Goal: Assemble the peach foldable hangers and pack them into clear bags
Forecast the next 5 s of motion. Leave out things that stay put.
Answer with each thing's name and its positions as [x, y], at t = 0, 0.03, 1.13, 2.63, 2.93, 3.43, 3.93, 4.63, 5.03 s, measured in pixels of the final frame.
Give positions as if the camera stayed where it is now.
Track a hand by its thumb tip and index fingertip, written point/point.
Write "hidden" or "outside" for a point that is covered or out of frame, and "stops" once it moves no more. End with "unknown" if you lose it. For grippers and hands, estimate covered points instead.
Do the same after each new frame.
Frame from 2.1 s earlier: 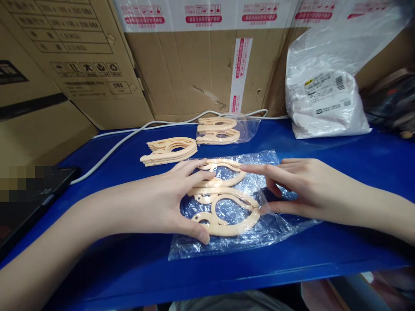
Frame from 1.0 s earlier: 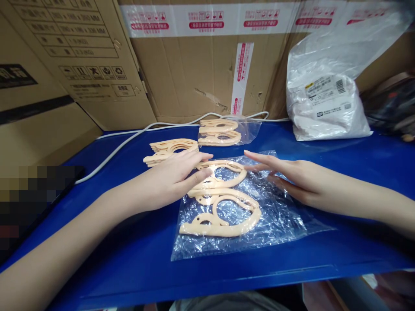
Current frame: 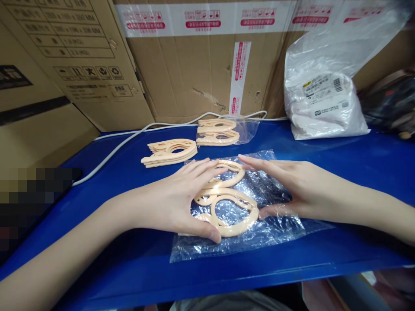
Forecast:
peach foldable hanger: [171, 148] [171, 148] [172, 149] [244, 174] [259, 173] [308, 171] [259, 176] [238, 173] [219, 174]
right hand: [260, 209]/[241, 157] [261, 209]/[240, 157] [271, 171]/[254, 142] [260, 205]/[249, 146] [268, 197]/[252, 140] [314, 182]/[279, 146] [266, 190]/[251, 139] [262, 184]/[251, 144] [245, 180]/[241, 149]

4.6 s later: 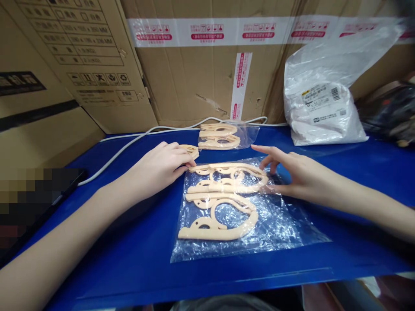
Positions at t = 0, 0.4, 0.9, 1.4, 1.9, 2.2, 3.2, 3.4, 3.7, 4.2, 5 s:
peach foldable hanger: [239, 177] [221, 178] stops
peach foldable hanger: [187, 151] [187, 151] [187, 151] [187, 151] [187, 151] [183, 152] [176, 146] [209, 150] [234, 173] [239, 174] [295, 195]
left hand: [191, 164]/[192, 171] [191, 164]/[193, 170] [196, 172]/[196, 172] [191, 164]/[196, 165] [196, 166]/[197, 170] [194, 160]/[199, 160] [172, 157]/[169, 134] [198, 168]/[198, 135] [217, 191]/[232, 151] [225, 194]/[234, 151] [179, 237]/[207, 168]
right hand: [262, 188]/[251, 149] [245, 184]/[242, 154] [244, 183]/[240, 158] [246, 182]/[240, 158] [245, 182]/[238, 159] [245, 180]/[238, 158] [271, 157]/[261, 138] [272, 156]/[261, 137] [264, 166]/[253, 145] [259, 196]/[250, 144] [316, 212]/[274, 161]

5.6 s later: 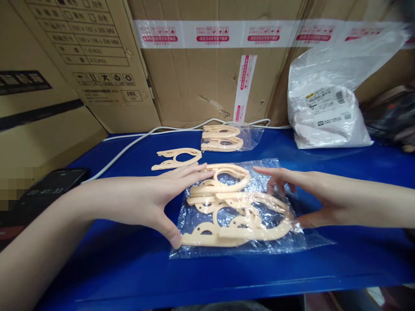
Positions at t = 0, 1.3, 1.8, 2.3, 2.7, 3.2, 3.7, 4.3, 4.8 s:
peach foldable hanger: [255, 216] [225, 222] stops
peach foldable hanger: [178, 159] [178, 159] [178, 159] [178, 159] [177, 155] [175, 137] [249, 176] [254, 177] [268, 180]
left hand: [179, 242]/[208, 169] [187, 207]/[206, 165] [192, 200]/[209, 165] [185, 170]/[183, 140] [179, 165]/[171, 145] [177, 143]/[167, 128] [230, 198]/[244, 150] [232, 197]/[243, 153] [242, 212]/[252, 147]
right hand: [291, 222]/[256, 169] [266, 224]/[238, 171] [263, 223]/[235, 178] [273, 180]/[251, 160] [272, 168]/[255, 153] [276, 164]/[266, 149] [276, 169]/[262, 147] [272, 193]/[261, 149] [273, 203]/[261, 151]

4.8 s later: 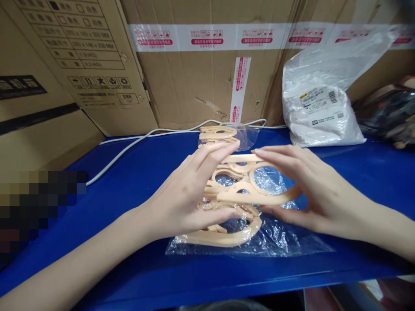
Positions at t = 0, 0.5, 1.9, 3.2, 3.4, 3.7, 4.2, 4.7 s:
clear plastic bag with peach hangers: [233, 210] [233, 210] [232, 209] [231, 207] [230, 207] [227, 206] [219, 203] [217, 202]
peach foldable hanger: [259, 180] hidden [227, 196] hidden hidden hidden hidden hidden
left hand: [238, 211]/[245, 148] [228, 204]/[224, 162] [234, 213]/[234, 170] [258, 230]/[270, 223] [252, 225]/[256, 227] [266, 249]/[265, 229] [256, 260]/[257, 234] [241, 228]/[253, 205]

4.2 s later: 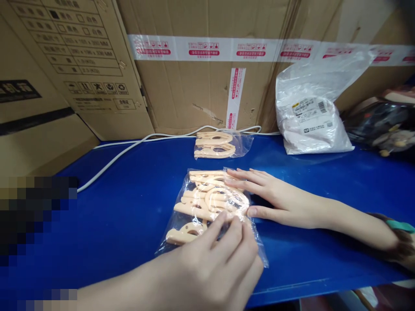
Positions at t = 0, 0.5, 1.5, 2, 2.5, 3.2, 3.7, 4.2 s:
clear plastic bag with peach hangers: [213, 212] [211, 211] [207, 109] [217, 134] [217, 136] stops
left hand: [248, 271]/[250, 243] [234, 238]/[247, 213] [216, 101]/[208, 100] [231, 149]/[235, 138] [229, 150]/[237, 137] [226, 162]/[225, 133] [221, 200]/[216, 168] unknown
right hand: [246, 213]/[224, 183] [256, 161]/[240, 155] [219, 150]/[213, 138] [240, 130]/[231, 131] [225, 128]/[221, 130] [232, 116]/[226, 115] [229, 197]/[221, 170] [229, 198]/[220, 171]

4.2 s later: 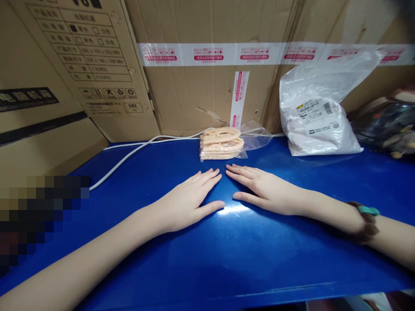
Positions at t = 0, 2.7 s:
right hand: [233, 198]/[224, 172] [229, 127]/[226, 130]

